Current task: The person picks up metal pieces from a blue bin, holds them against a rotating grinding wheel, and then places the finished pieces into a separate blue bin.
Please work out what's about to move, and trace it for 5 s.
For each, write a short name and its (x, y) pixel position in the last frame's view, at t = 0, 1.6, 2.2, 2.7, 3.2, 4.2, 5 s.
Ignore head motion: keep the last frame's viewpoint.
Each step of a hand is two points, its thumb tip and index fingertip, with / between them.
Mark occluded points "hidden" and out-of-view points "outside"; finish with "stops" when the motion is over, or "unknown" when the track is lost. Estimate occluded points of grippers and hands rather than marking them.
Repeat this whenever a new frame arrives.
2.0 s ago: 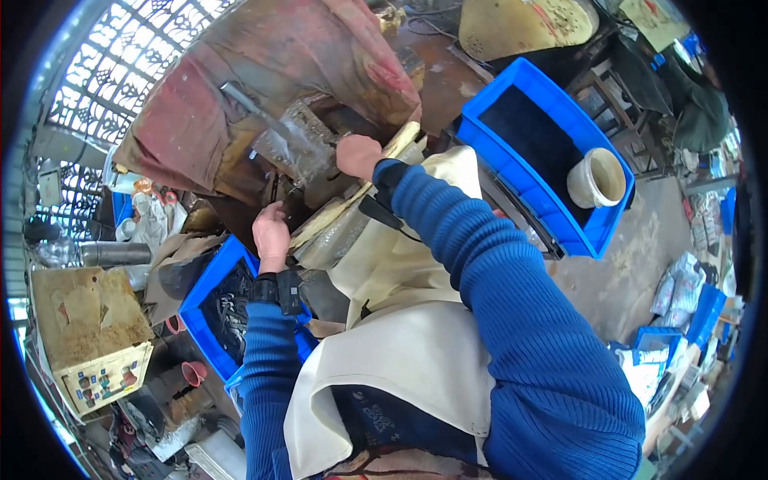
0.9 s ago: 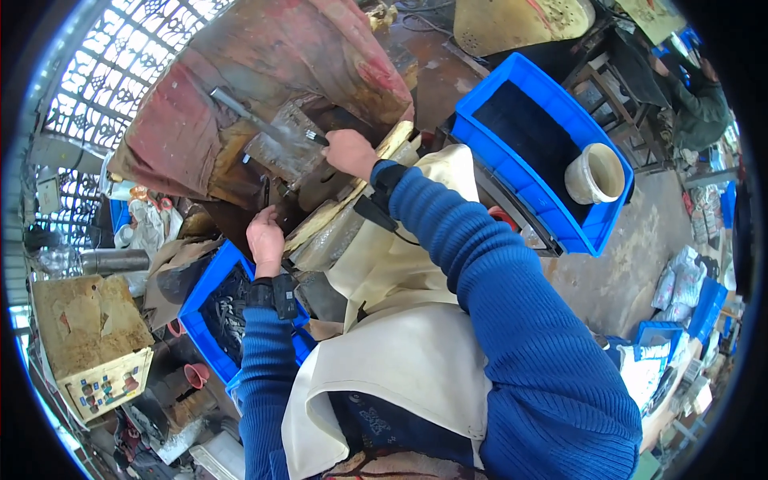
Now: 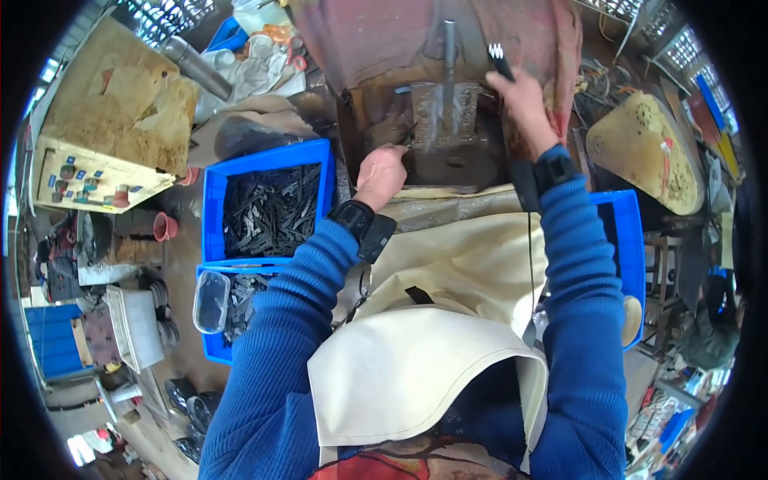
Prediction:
metal grinding jig with lever handle: (445, 110) (442, 109) (441, 106) (455, 153) (465, 164) stops
bundle of dark metal blades: (502, 65) (455, 14) (445, 18) (488, 185) (485, 230) (491, 157) (498, 213)
left hand: (394, 163)/(403, 151) (406, 166)/(409, 160) (399, 166)/(407, 155) (399, 137)/(407, 127) (407, 152)/(407, 154) (451, 191)/(457, 177) (414, 140)/(425, 133)
right hand: (487, 77)/(496, 81) (446, 18)/(458, 13) (444, 24)/(459, 21) (485, 192)/(497, 187) (482, 236)/(490, 230) (483, 159)/(480, 150) (490, 225)/(491, 219)

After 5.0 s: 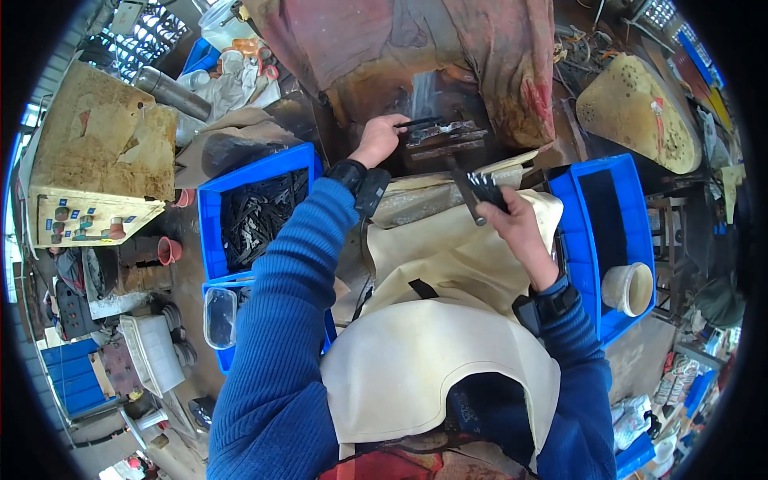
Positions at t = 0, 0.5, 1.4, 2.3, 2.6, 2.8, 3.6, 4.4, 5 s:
metal grinding jig with lever handle: (448, 146) (447, 149) (427, 116) (422, 97) stops
bundle of dark metal blades: (488, 193) (481, 222) (471, 108) (418, 3) (438, 49) (444, 67) (467, 113) (561, 120) (562, 134)
left hand: (397, 131)/(408, 123) (399, 137)/(415, 127) (370, 128)/(377, 108) (375, 156)/(378, 143) (375, 154)/(379, 143) (375, 152)/(379, 144) (236, 248)/(235, 237) (249, 285)/(247, 277) (251, 304)/(247, 297)
right hand: (482, 207)/(483, 200) (475, 231)/(477, 211) (461, 124)/(471, 108) (416, 20)/(427, 14) (446, 70)/(442, 49) (454, 92)/(451, 68) (463, 125)/(458, 123) (548, 118)/(550, 120) (556, 133)/(551, 129)

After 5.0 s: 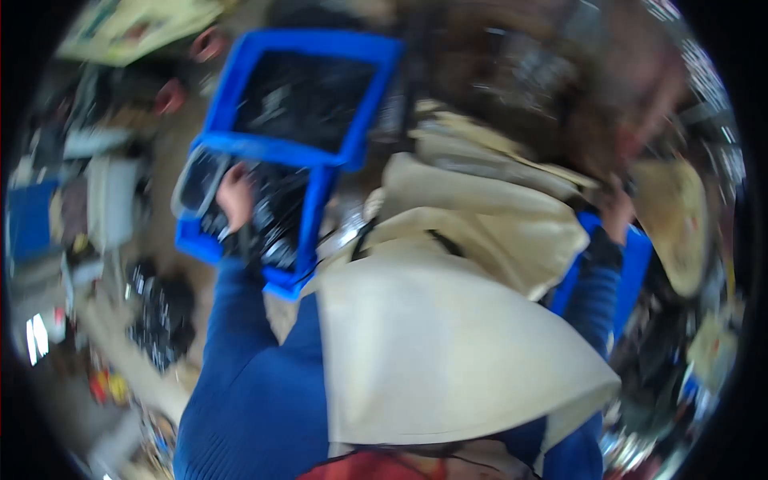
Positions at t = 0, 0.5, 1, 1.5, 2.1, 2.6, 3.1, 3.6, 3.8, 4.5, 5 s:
metal grinding jig with lever handle: (528, 66) (528, 66) (528, 66) (541, 69) (535, 69) (535, 71) (535, 69) (536, 67) (535, 66) (536, 68) (541, 84)
bundle of dark metal blades: (619, 186) (641, 185) (596, 122) (598, 5) outside outside outside outside outside outside (595, 81)
left hand: (242, 176)/(241, 167) (260, 193)/(262, 191) (267, 177)/(264, 181) (239, 176)/(237, 174) (475, 78)/(485, 55) (476, 99)/(496, 89) (476, 97)/(491, 88) (473, 96)/(489, 88) (472, 96)/(487, 88) (474, 95)/(488, 88) (469, 69)/(486, 56)
right hand: (615, 182)/(613, 176) (636, 172)/(632, 171) (584, 123)/(583, 117) (598, 15)/(609, 16) (575, 5)/(588, 11) (573, 6)/(586, 11) (573, 6)/(586, 9) (574, 6)/(586, 9) (574, 5)/(586, 8) (576, 4)/(585, 6) (583, 95)/(594, 96)

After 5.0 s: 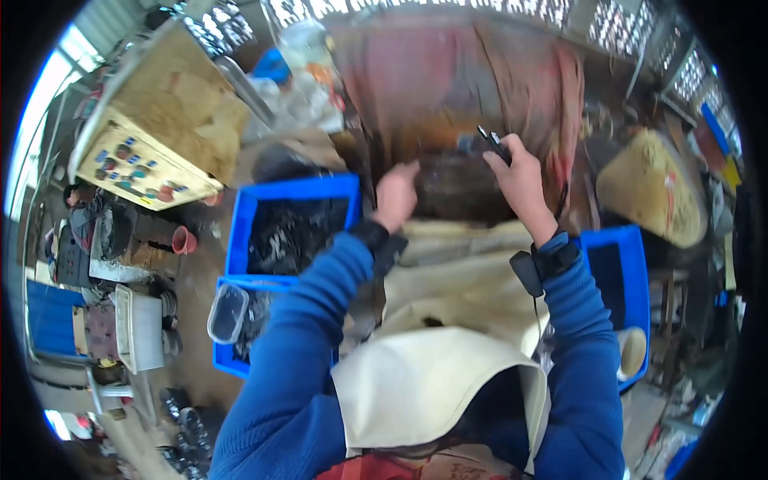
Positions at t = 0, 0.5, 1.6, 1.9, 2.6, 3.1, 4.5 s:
metal grinding jig with lever handle: (456, 174) (483, 209) (482, 205) (482, 205) (482, 205) (482, 205) (471, 164)
bundle of dark metal blades: (496, 145) (494, 272) (501, 208) (508, 205) (518, 222) (514, 249) (495, 97)
left hand: (411, 184)/(419, 168) (427, 192)/(430, 189) (467, 229)/(462, 225) (450, 209)/(458, 196) (438, 184)/(447, 174) (441, 190)/(456, 186) (403, 209)/(413, 190)
right hand: (491, 163)/(501, 157) (487, 274)/(498, 267) (495, 204)/(493, 195) (502, 208)/(497, 198) (517, 229)/(510, 222) (513, 255)/(505, 255) (485, 109)/(496, 114)

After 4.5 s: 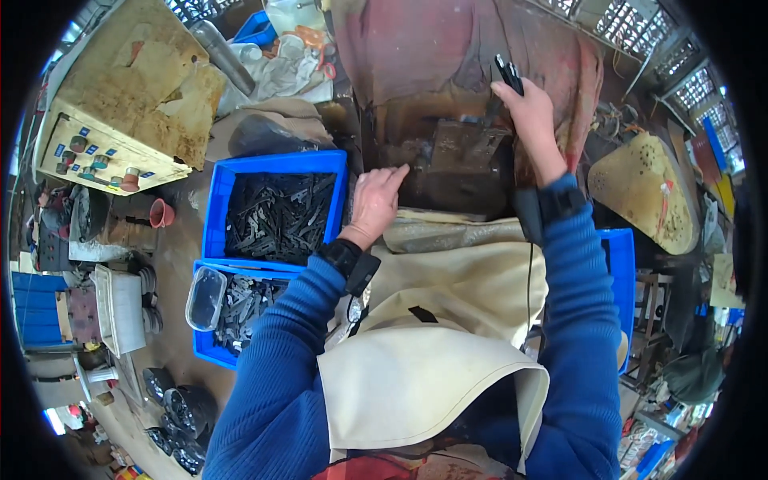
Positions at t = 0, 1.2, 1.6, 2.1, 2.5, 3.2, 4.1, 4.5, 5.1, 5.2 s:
metal grinding jig with lever handle: (472, 144) (464, 136) (464, 136) (464, 136) (464, 136) (464, 136) (464, 136) (464, 136) (457, 142) (456, 141)
bundle of dark metal blades: (509, 76) (493, 207) (487, 190) (493, 176) (513, 173) (515, 174) (516, 171) (517, 168) (478, 53) (476, 49)
dark metal blade: hidden hidden hidden hidden hidden hidden hidden (257, 270) (426, 158) hidden
dark metal strip: hidden hidden (390, 186) (374, 199) (375, 194) (375, 194) hidden hidden hidden hidden
left hand: (394, 190)/(407, 170) (435, 196)/(438, 191) (384, 171)/(378, 180) (371, 182)/(361, 184) (303, 206)/(304, 205) (247, 254)/(247, 252) (267, 314)/(265, 313) (247, 295)/(248, 287) (412, 200)/(429, 195) (423, 199)/(440, 194)
right hand: (496, 88)/(507, 95) (481, 215)/(479, 208) (473, 195)/(472, 190) (481, 179)/(479, 177) (504, 170)/(503, 169) (508, 171)/(507, 176) (509, 169)/(508, 171) (505, 170)/(505, 174) (475, 60)/(487, 66) (473, 59)/(484, 64)

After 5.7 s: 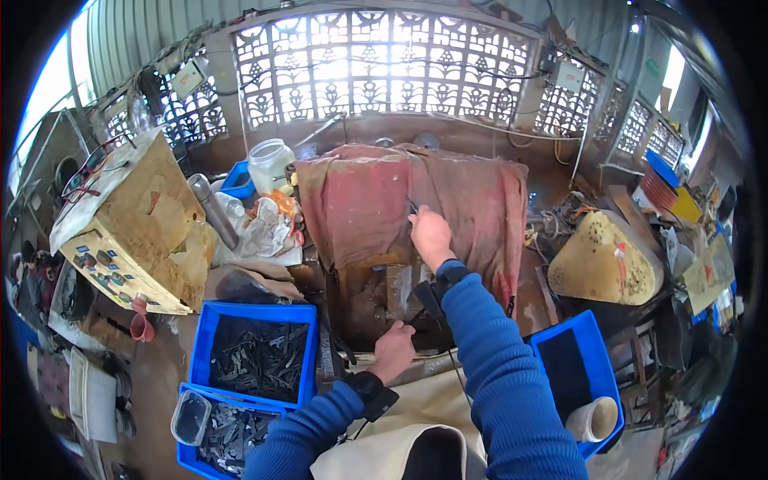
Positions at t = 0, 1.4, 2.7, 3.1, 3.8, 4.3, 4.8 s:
metal grinding jig with lever handle: (408, 286) (409, 289) (431, 337) stops
bundle of dark metal blades: (414, 209) (415, 214) (445, 386) (443, 385) (473, 358) (468, 330) (461, 331)
left hand: (407, 339)/(412, 334) (404, 340)/(409, 332) (385, 315)/(385, 316) (385, 313)/(384, 314) (385, 315)/(384, 314) (434, 341)/(434, 335) (428, 352)/(437, 338)
right hand: (412, 217)/(422, 219) (415, 219)/(424, 219) (437, 391)/(446, 381) (437, 391)/(443, 380) (470, 359)/(459, 357) (463, 330)/(461, 318) (456, 331)/(456, 318)

